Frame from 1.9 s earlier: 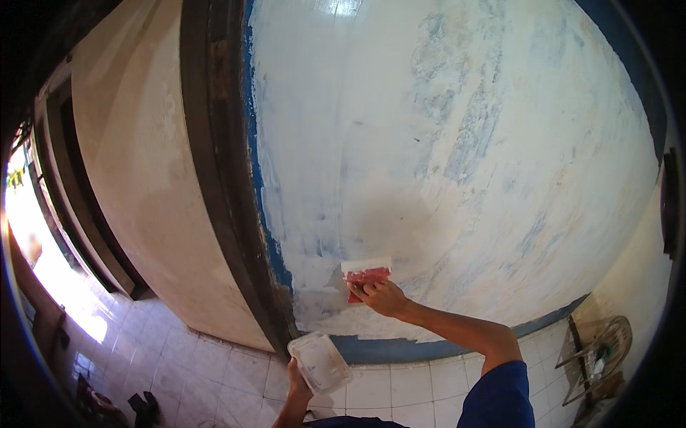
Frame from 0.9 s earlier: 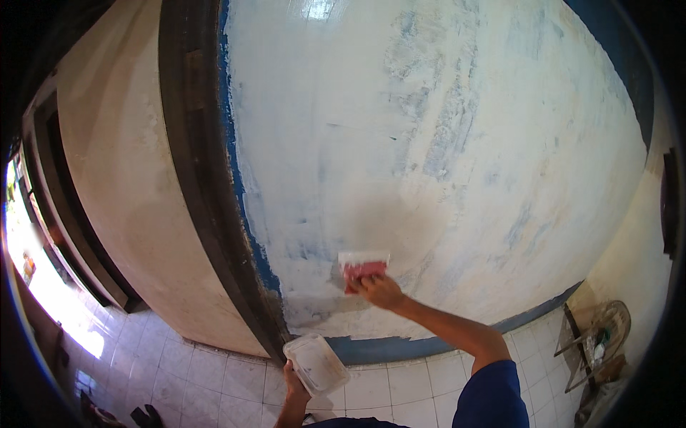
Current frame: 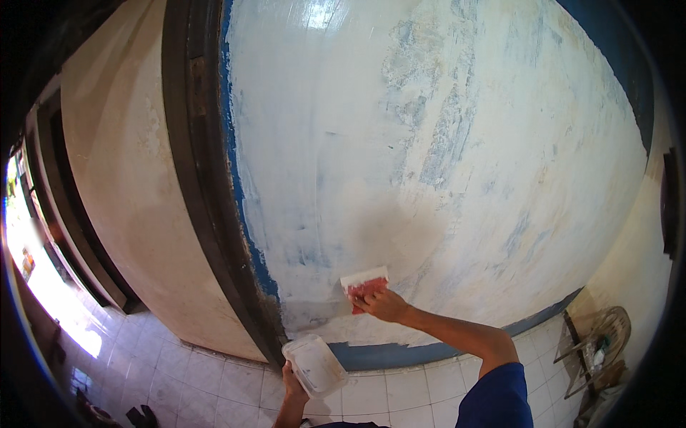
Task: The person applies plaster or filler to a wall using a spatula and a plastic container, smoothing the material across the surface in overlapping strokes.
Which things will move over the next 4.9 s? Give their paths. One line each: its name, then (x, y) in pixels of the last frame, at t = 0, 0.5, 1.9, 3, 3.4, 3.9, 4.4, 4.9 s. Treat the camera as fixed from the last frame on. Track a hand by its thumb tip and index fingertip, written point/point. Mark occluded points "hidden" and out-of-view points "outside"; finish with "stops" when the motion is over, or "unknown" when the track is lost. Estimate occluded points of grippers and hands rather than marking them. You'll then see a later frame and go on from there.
red plastic putty spreader: (366, 286) (373, 79) (312, 249) (323, 264) (315, 271) (326, 312) (302, 249) (338, 182)
translucent plastic plaster container: (314, 366) (313, 368) (292, 372) (278, 363) (280, 366) (284, 368) (282, 366) (277, 365)
left hand: (286, 361)/(304, 351) (284, 363)/(300, 353) (261, 367)/(283, 355) (249, 356)/(271, 349) (249, 359)/(271, 352) (254, 362)/(274, 351) (252, 363)/(272, 352) (247, 362)/(267, 350)
right hand: (368, 300)/(353, 291) (367, 118)/(344, 89) (307, 272)/(293, 257) (318, 286)/(307, 272) (317, 294)/(298, 279) (325, 324)/(310, 313) (299, 268)/(284, 252) (337, 215)/(314, 188)

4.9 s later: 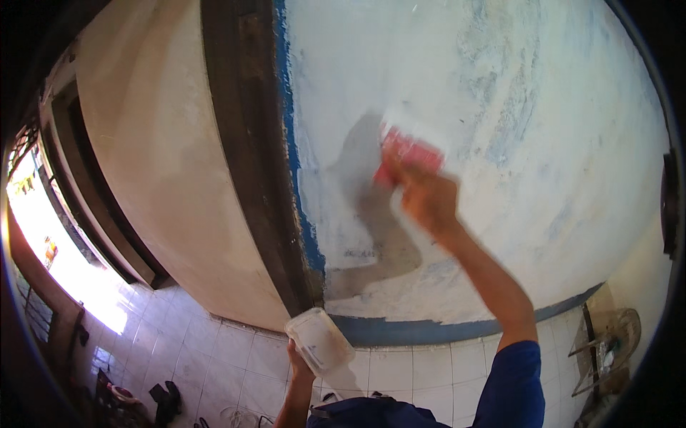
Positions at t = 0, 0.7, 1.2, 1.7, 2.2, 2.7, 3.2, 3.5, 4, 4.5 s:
red plastic putty spreader: (411, 152) (410, 268) (429, 273) (417, 286) (415, 277) (432, 259) (448, 237) (416, 280) (417, 244) (476, 28)
translucent plastic plaster container: (319, 341) (340, 339) (346, 342) (353, 344) (352, 341) (356, 340) (354, 341) (346, 345) (340, 345) (335, 341)
left hand: (289, 339)/(309, 326) (311, 335)/(332, 322) (317, 336)/(336, 325) (323, 340)/(342, 327) (322, 337)/(341, 324) (326, 335)/(345, 323) (325, 338)/(345, 324) (317, 343)/(335, 329) (310, 341)/(328, 327) (303, 337)/(322, 321)
right hand: (405, 187)/(387, 157) (407, 287)/(396, 275) (428, 288)/(417, 277) (415, 298)/(404, 289) (414, 291)/(402, 280) (428, 275)/(419, 263) (441, 257)/(431, 244) (414, 295)/(402, 284) (416, 262)/(403, 250) (481, 57)/(465, 21)

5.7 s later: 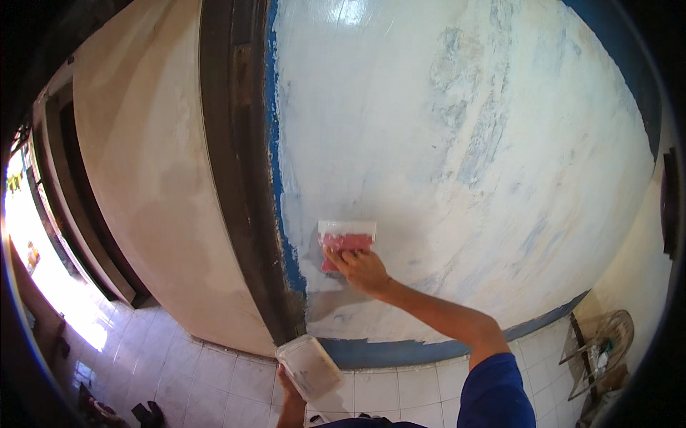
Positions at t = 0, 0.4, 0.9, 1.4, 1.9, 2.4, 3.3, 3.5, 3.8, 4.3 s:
red plastic putty spreader: (347, 242) (346, 285) (352, 296) outside (369, 27) (333, 264) (375, 199) (443, 30) (406, 104) (350, 210)
translucent plastic plaster container: (309, 367) (297, 377) (289, 371) (303, 359) (301, 358) (301, 368) (287, 365) (288, 362) (296, 359) (303, 359)
left hand: (279, 366)/(298, 350) (268, 374)/(288, 361) (261, 364)/(278, 353) (270, 355)/(289, 339) (269, 358)/(288, 340) (269, 368)/(288, 350) (256, 360)/(277, 350) (257, 358)/(275, 343) (263, 358)/(281, 342) (272, 357)/(291, 341)
right hand: (344, 263)/(328, 246) (343, 303)/(330, 290) (352, 309)/(339, 295) outside (375, 45)/(350, 20) (331, 284)/(312, 269) (377, 229)/(357, 206) (441, 35)/(430, 4) outside (346, 235)/(329, 215)

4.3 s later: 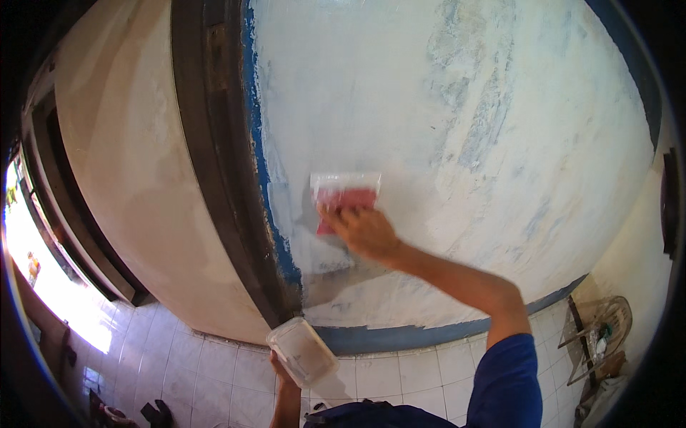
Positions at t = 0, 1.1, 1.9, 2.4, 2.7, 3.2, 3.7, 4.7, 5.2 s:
red plastic putty spreader: (345, 198) (361, 253) (332, 300) (375, 257) (357, 297) (381, 188) (337, 275) (317, 225) (323, 287)
translucent plastic plaster container: (302, 352) (299, 360) (290, 358) (302, 357) (303, 357) (297, 358) (292, 357) (286, 359) (279, 360)
left hand: (271, 352)/(290, 334) (267, 356)/(286, 344) (258, 355)/(278, 341) (269, 352)/(287, 340) (271, 350)/(292, 338) (266, 355)/(290, 339) (260, 354)/(284, 340) (255, 354)/(274, 342) (248, 355)/(268, 342)
right hand: (342, 224)/(322, 204) (358, 269)/(344, 255) (333, 311)/(319, 299) (371, 271)/(359, 257) (355, 306)/(343, 295) (377, 209)/(359, 187) (337, 290)/(321, 274) (314, 250)/(297, 231) (322, 300)/(307, 286)

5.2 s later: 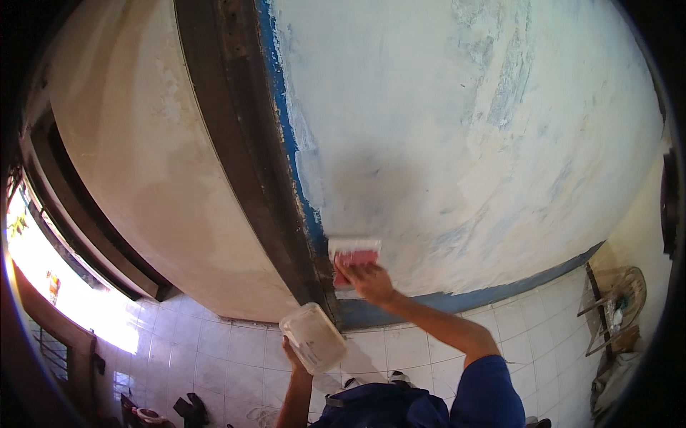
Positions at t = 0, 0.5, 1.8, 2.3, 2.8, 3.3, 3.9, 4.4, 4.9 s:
red plastic putty spreader: (355, 258) (376, 242) (381, 55) (370, 239) (371, 263) (386, 255) (367, 247) outside outside
translucent plastic plaster container: (314, 338) (324, 335) (329, 330) (326, 344) (324, 341) (328, 338) (326, 333) hidden hidden
left hand: (283, 337)/(301, 321) (292, 333)/(311, 319) (296, 336)/(312, 311) (296, 347)/(312, 327) (293, 342)/(309, 324) (295, 338)/(313, 321) (295, 334)/(314, 318) unknown
right hand: (354, 272)/(339, 258) (376, 257)/(362, 243) (390, 88)/(357, 60) (370, 259)/(354, 245) (373, 276)/(358, 265) (386, 266)/(373, 254) (367, 262)/(353, 248) outside outside

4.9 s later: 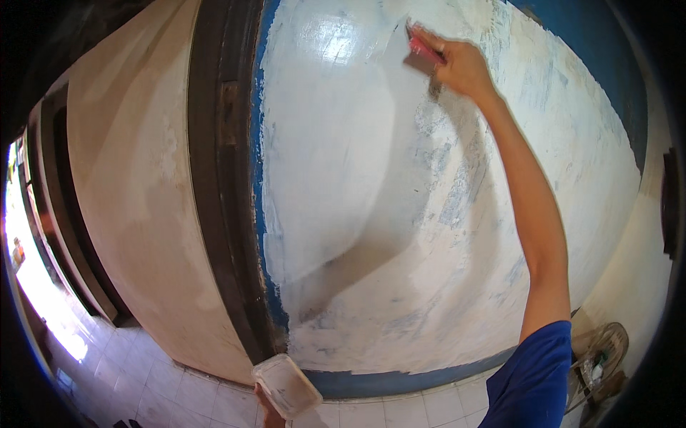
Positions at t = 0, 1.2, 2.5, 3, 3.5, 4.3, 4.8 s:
red plastic putty spreader: (424, 46) (334, 291) (445, 167) (362, 305) (333, 322) (321, 322) outside
translucent plastic plaster container: hidden (297, 396) (290, 396) (293, 394) (289, 398) (282, 395) hidden
right hand: (433, 67)/(414, 31) (331, 305)/(318, 292) (435, 195)/(426, 163) (362, 320)/(346, 308) (332, 335)/(320, 322) (322, 334)/(305, 319) (423, 0)/outside

